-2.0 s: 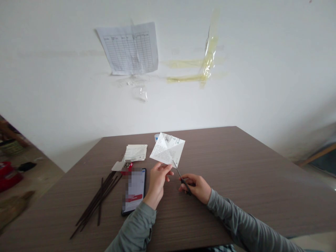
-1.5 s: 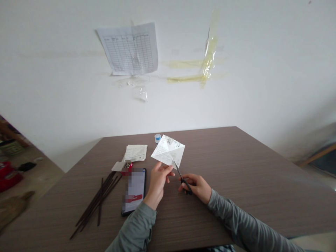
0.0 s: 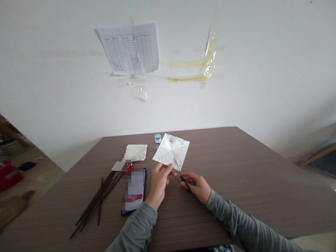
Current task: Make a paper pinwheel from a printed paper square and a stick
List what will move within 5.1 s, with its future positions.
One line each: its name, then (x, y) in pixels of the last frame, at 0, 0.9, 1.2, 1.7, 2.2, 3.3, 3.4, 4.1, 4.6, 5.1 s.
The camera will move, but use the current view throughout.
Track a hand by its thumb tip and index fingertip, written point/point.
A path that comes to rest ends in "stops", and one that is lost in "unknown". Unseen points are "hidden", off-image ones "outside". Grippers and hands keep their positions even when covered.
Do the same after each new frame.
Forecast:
creased printed paper square: (172, 151) (172, 151) (172, 151) (172, 151) (173, 152) (173, 153) (174, 153) (173, 152) (170, 152) (178, 159)
black-handled scissors: (182, 176) (182, 176) (182, 177) (182, 176) (183, 176) (183, 177) (183, 177) (183, 177) (184, 180) (201, 158)
right hand: (175, 184)/(177, 180) (175, 183)/(177, 180) (176, 183)/(177, 180) (175, 183)/(177, 179) (176, 183)/(177, 180) (176, 181)/(177, 180) (175, 181)/(177, 180) (175, 183)/(177, 180) (180, 187)/(179, 181) (197, 162)/(198, 157)

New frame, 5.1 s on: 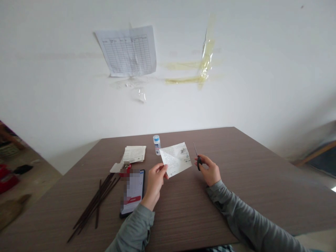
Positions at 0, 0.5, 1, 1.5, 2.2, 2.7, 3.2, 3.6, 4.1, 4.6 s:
creased printed paper square: (176, 160) (179, 162) (179, 160) (180, 162) (176, 158) (177, 158) (177, 157) (168, 154) (163, 152) (161, 151)
black-handled scissors: (198, 159) (194, 164) (194, 164) (195, 164) (191, 166) (191, 165) (191, 165) (190, 167) (186, 174) (182, 178)
left hand: (172, 163)/(168, 167) (172, 162)/(169, 168) (177, 170)/(173, 171) (175, 170)/(173, 171) (178, 170)/(175, 171) (182, 172)/(177, 172) (181, 172)/(177, 172) (173, 169)/(170, 171) (170, 165)/(166, 168) (169, 165)/(164, 168)
right hand: (194, 162)/(196, 157) (192, 168)/(194, 162) (190, 169)/(193, 162) (188, 168)/(193, 162) (184, 168)/(191, 163) (184, 168)/(191, 164) (183, 168)/(189, 163) (185, 170)/(185, 165) (183, 177)/(181, 173) (177, 183)/(178, 181)

